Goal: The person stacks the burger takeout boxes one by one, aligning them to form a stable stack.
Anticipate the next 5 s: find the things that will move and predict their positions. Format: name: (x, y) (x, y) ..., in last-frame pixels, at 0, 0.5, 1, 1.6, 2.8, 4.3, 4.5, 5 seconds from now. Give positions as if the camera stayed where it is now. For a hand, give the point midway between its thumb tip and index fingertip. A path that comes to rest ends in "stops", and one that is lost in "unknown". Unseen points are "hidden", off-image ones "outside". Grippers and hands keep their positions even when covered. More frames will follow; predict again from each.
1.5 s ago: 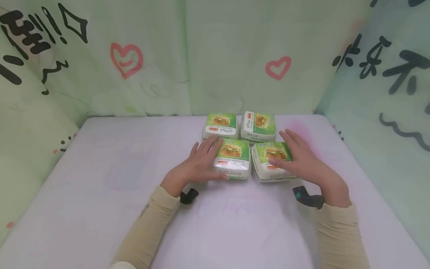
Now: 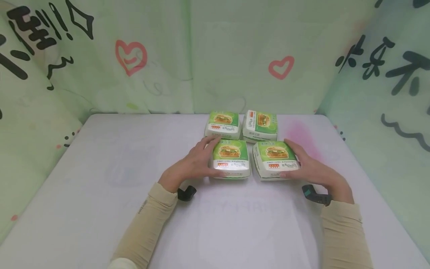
green and white burger box: (230, 159) (227, 160) (225, 163) (223, 164) (224, 165) (224, 167) (224, 167) (225, 173)
green and white burger box: (275, 160) (275, 160) (274, 160) (271, 160) (271, 152) (247, 154) (244, 154) (236, 155)
left hand: (228, 154) (225, 157) (222, 159) stops
right hand: (287, 156) (284, 155) (282, 156) (280, 156) (281, 146) (258, 148) (255, 149) (248, 151)

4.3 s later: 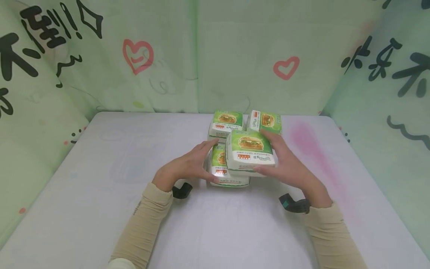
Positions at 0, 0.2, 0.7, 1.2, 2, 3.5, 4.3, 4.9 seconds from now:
green and white burger box: (228, 166) (227, 166) (229, 172) (230, 180) stops
green and white burger box: (251, 153) (248, 154) (239, 154) (235, 155) stops
left hand: (225, 159) (225, 159) (225, 158) (219, 152) (223, 150) stops
right hand: (262, 147) (259, 149) (252, 150) (247, 151) (243, 152) (252, 148) (272, 132) (276, 127)

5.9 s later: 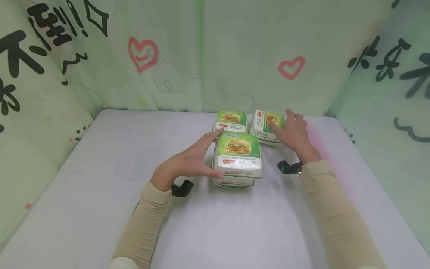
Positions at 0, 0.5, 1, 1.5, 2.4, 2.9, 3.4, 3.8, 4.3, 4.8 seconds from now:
green and white burger box: (268, 127) (269, 127) (269, 126) (266, 126) (270, 129) (273, 133) stops
right hand: (282, 117) (274, 118) (272, 121) (275, 125) (281, 128) (283, 134) (281, 136) (285, 136) (288, 136) (288, 133)

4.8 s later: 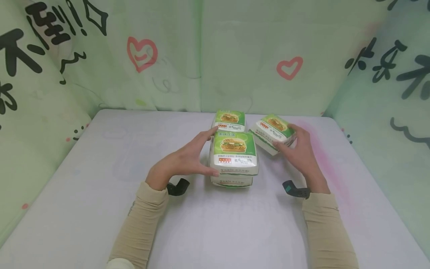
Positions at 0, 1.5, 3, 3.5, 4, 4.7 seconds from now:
green and white burger box: (273, 134) (275, 124) (260, 125) (252, 128) (249, 131) (242, 133)
right hand: (287, 133) (290, 125) (280, 126) (273, 129) (270, 132) (263, 135)

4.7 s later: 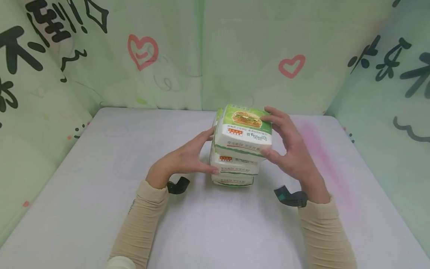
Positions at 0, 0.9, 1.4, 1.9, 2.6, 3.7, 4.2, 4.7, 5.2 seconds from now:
green and white burger box: (219, 117) hidden hidden hidden hidden hidden hidden (232, 112) (245, 112)
left hand: (227, 148) (226, 149) (224, 147) (218, 143) (218, 131) (226, 135) stops
right hand: (265, 134) (260, 137) (260, 137) (261, 136) (281, 115) (251, 119) unknown

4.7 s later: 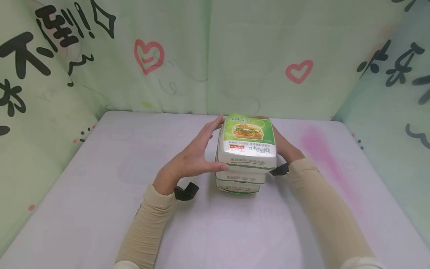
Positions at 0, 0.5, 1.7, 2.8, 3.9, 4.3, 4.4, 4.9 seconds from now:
green and white burger box: (239, 117) (251, 117) (276, 115) (287, 92) (261, 107) (257, 114) (257, 114) hidden
right hand: (256, 127) (260, 131) (292, 117) (308, 92) (287, 102) (283, 108) (283, 109) unknown

